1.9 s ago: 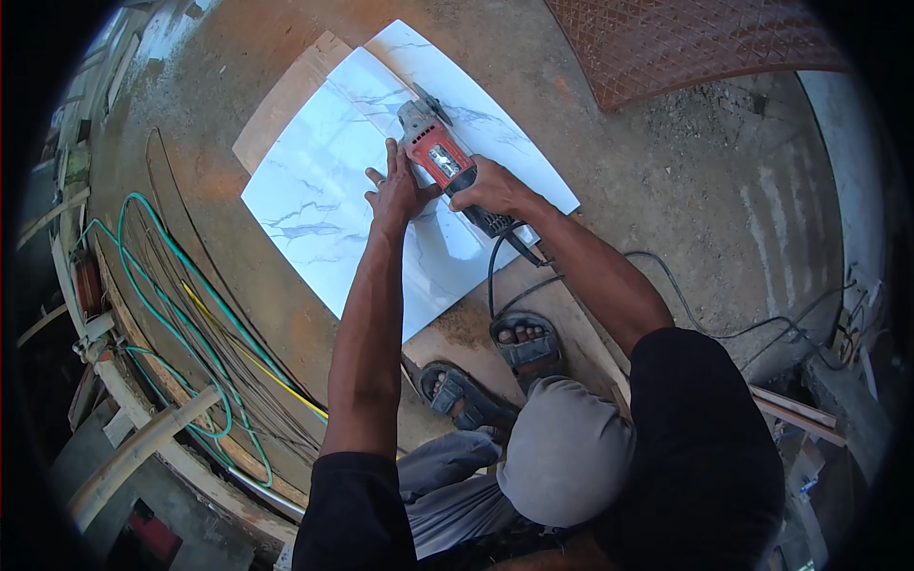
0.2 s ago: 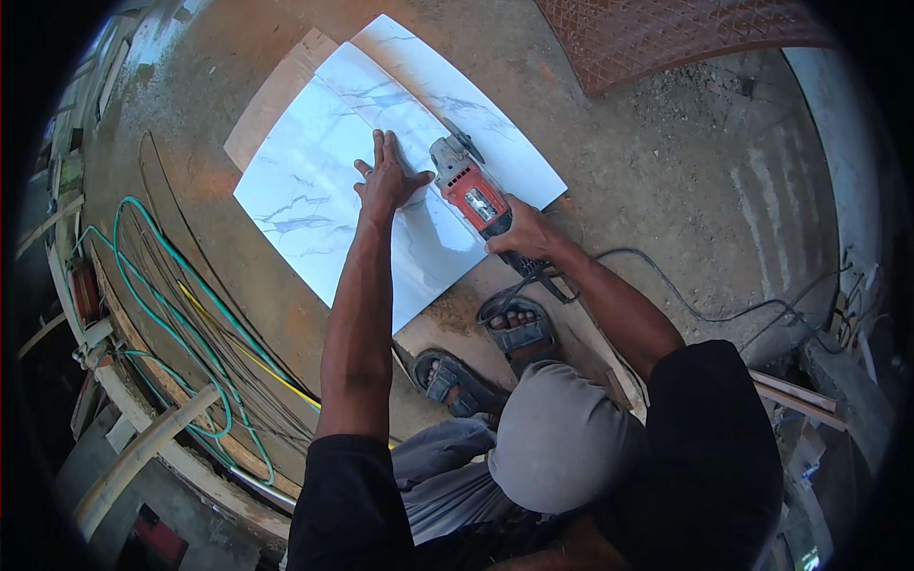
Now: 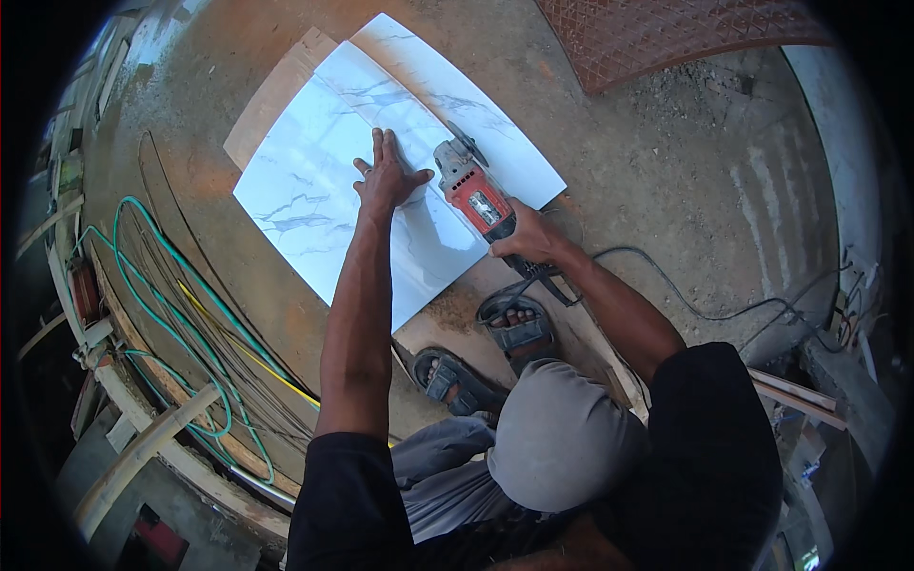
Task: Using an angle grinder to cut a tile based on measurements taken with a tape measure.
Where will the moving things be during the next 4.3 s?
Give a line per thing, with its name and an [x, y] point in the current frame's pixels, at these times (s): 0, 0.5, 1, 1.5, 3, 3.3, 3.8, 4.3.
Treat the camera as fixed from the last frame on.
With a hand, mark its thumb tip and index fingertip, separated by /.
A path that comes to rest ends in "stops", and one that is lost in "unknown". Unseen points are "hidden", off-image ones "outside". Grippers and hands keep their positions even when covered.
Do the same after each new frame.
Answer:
red angle grinder: [481, 204] [495, 220] [510, 235] [520, 247] [566, 275] [608, 252] [537, 182] [372, 81]
narrow white marble tile strip: [406, 133] [406, 134] hidden hidden [420, 132] [418, 129] [359, 172] [330, 212]
right hand: [494, 247]/[499, 204] [509, 265]/[510, 222] [520, 278]/[522, 237] [532, 289]/[535, 250] [569, 325]/[570, 282] [604, 304]/[605, 261] [543, 234]/[539, 191] [389, 119]/[392, 96]

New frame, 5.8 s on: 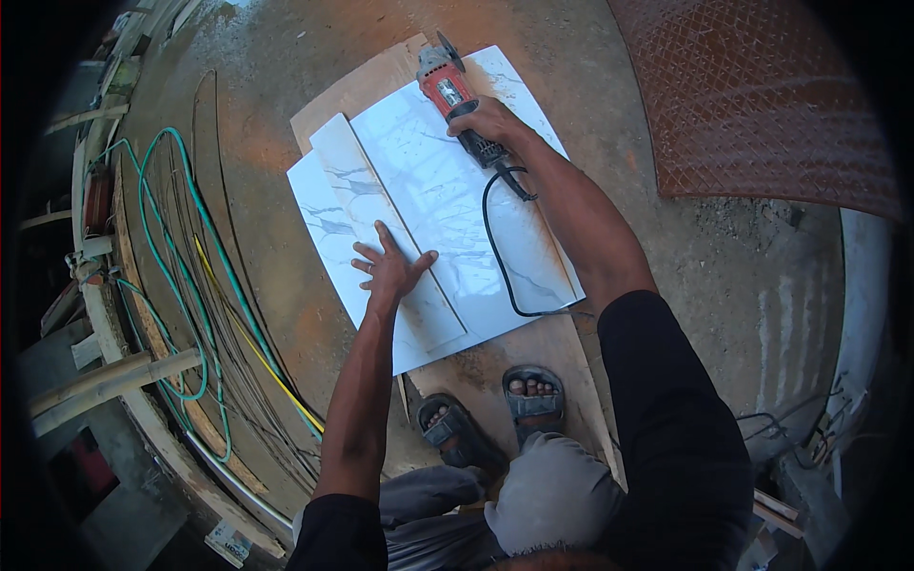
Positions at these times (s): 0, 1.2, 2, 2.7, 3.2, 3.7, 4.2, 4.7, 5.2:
red angle grinder: [451, 97] [485, 147] [455, 99] [505, 187] [544, 261] [492, 162] [503, 181] [551, 280] [550, 281]
right hand: [454, 130]/[461, 115] [490, 191]/[497, 165] [456, 132]/[464, 120] [510, 234]/[519, 203] [543, 305]/[550, 266] [496, 204]/[504, 180] [506, 227]/[514, 200] [550, 325]/[559, 287] [549, 326]/[559, 291]

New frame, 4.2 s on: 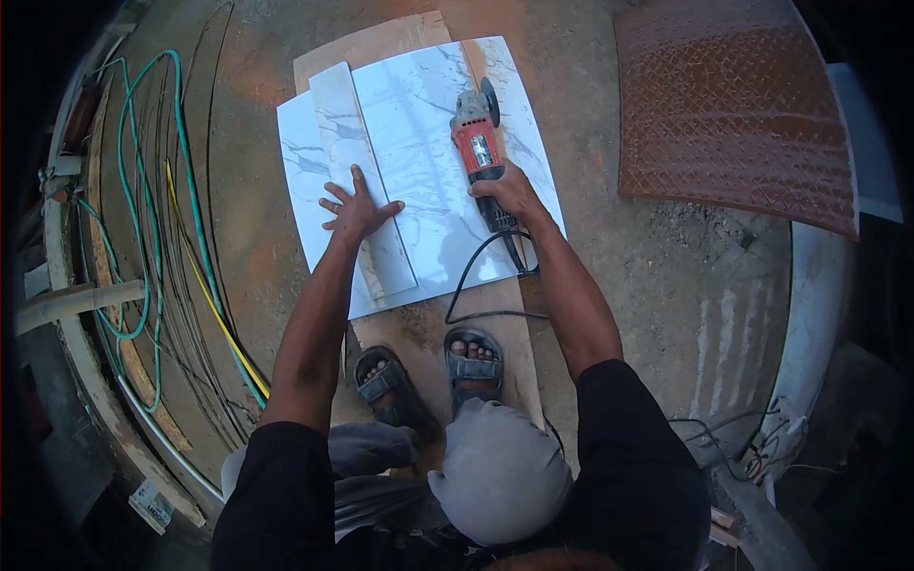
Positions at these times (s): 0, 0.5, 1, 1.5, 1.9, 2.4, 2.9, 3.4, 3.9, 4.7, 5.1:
red angle grinder: [480, 150] [506, 249] [505, 250] [486, 175] [505, 255] [514, 289] [502, 235] [520, 307] [528, 329] [456, 76] [453, 75]
left hand: [402, 203]/[351, 164] [418, 247]/[391, 195] unknown
right hand: [474, 190]/[486, 171] [499, 291]/[512, 259] [499, 291]/[512, 262] [481, 213]/[490, 197] [503, 296]/[511, 268] [510, 328]/[519, 303] [497, 277]/[506, 254] [514, 348]/[524, 318] [521, 368]/[529, 335] [449, 110]/[458, 98] [446, 105]/[457, 92]

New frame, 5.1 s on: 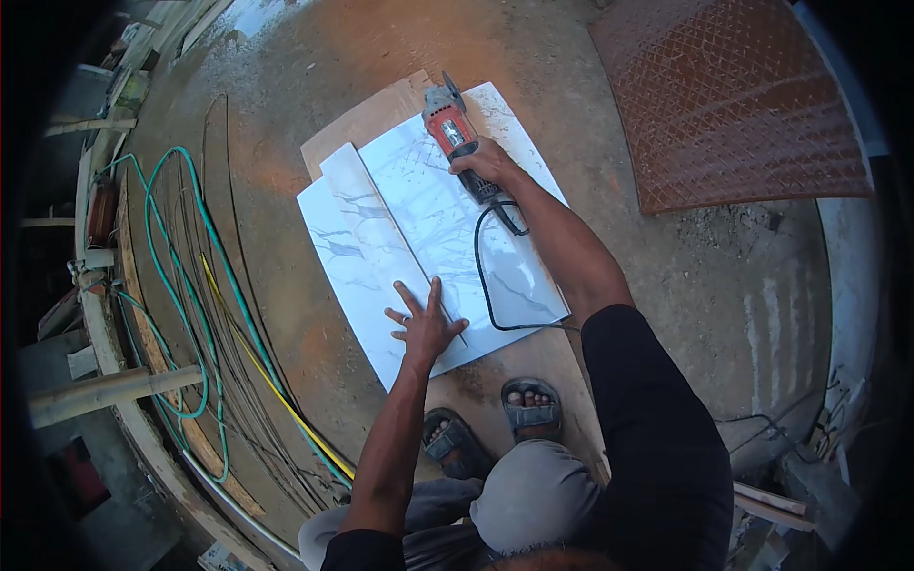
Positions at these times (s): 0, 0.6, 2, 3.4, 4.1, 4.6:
red angle grinder: [454, 136] [455, 135] [466, 147] [495, 196] [461, 142] [514, 234]
right hand: [455, 167]/[462, 150] [458, 167]/[463, 152] [468, 182]/[473, 166] [500, 238]/[507, 215] [462, 171]/[468, 160] [518, 277]/[525, 250]

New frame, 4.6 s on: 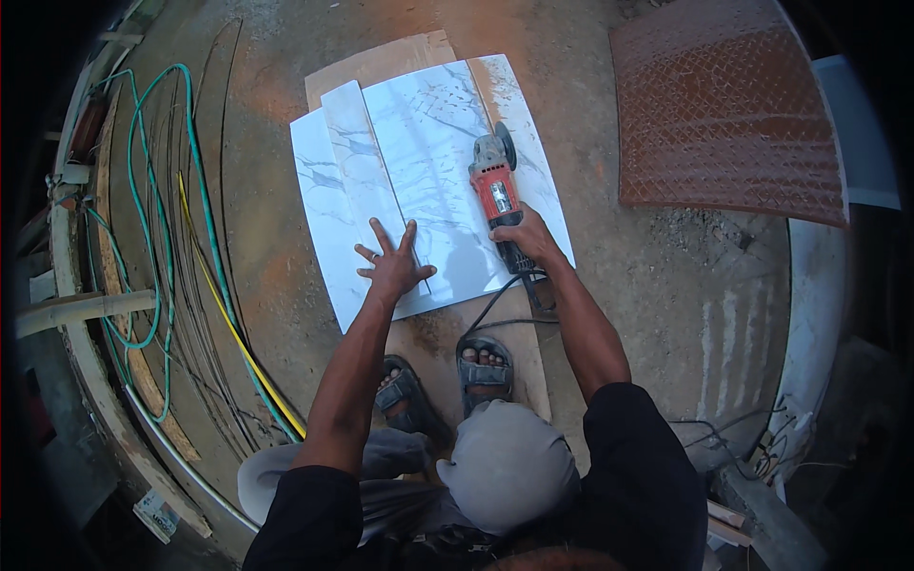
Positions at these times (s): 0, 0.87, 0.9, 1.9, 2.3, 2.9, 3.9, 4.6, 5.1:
red angle grinder: [497, 194] [499, 197] [497, 188] [525, 297] [510, 240] [520, 290] [530, 327] [481, 118] [461, 91]
right hand: [494, 234]/[504, 212] [495, 240]/[505, 216] [491, 230]/[501, 207] [520, 336]/[528, 306] [505, 280]/[516, 253] [517, 329]/[526, 301] [529, 365]/[536, 335] [479, 152]/[485, 135] [457, 123]/[463, 110]

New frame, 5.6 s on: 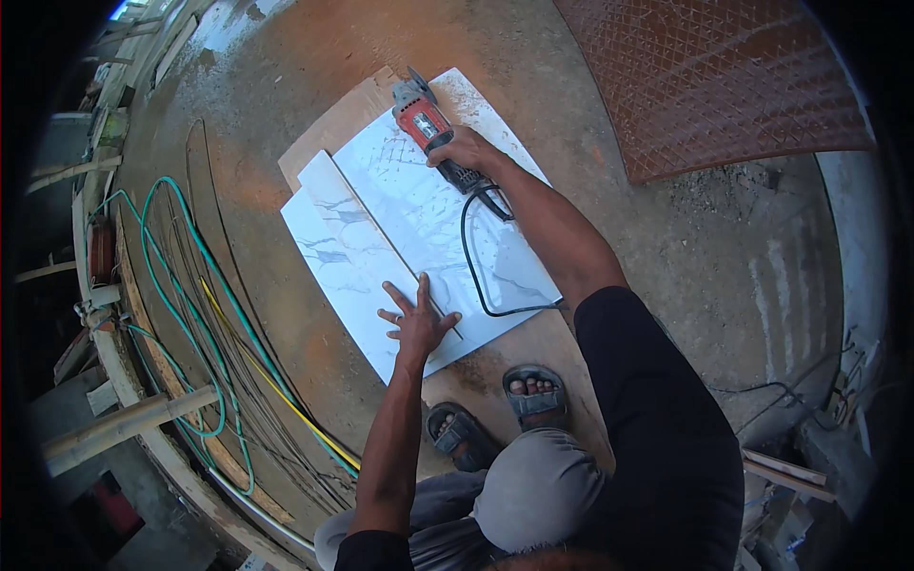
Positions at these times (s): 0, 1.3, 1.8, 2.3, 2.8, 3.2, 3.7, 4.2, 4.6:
red angle grinder: [426, 126] [455, 166] [421, 121] [417, 114] [461, 172] [433, 136] [431, 133] [444, 147] [426, 124]
right hand: [433, 161]/[437, 146] [462, 202]/[466, 180] [425, 151]/[432, 142] [419, 143]/[431, 137] [469, 211]/[474, 188] [440, 168]/[446, 154] [438, 165]/[444, 153] [451, 182]/[456, 164] [430, 155]/[438, 145]

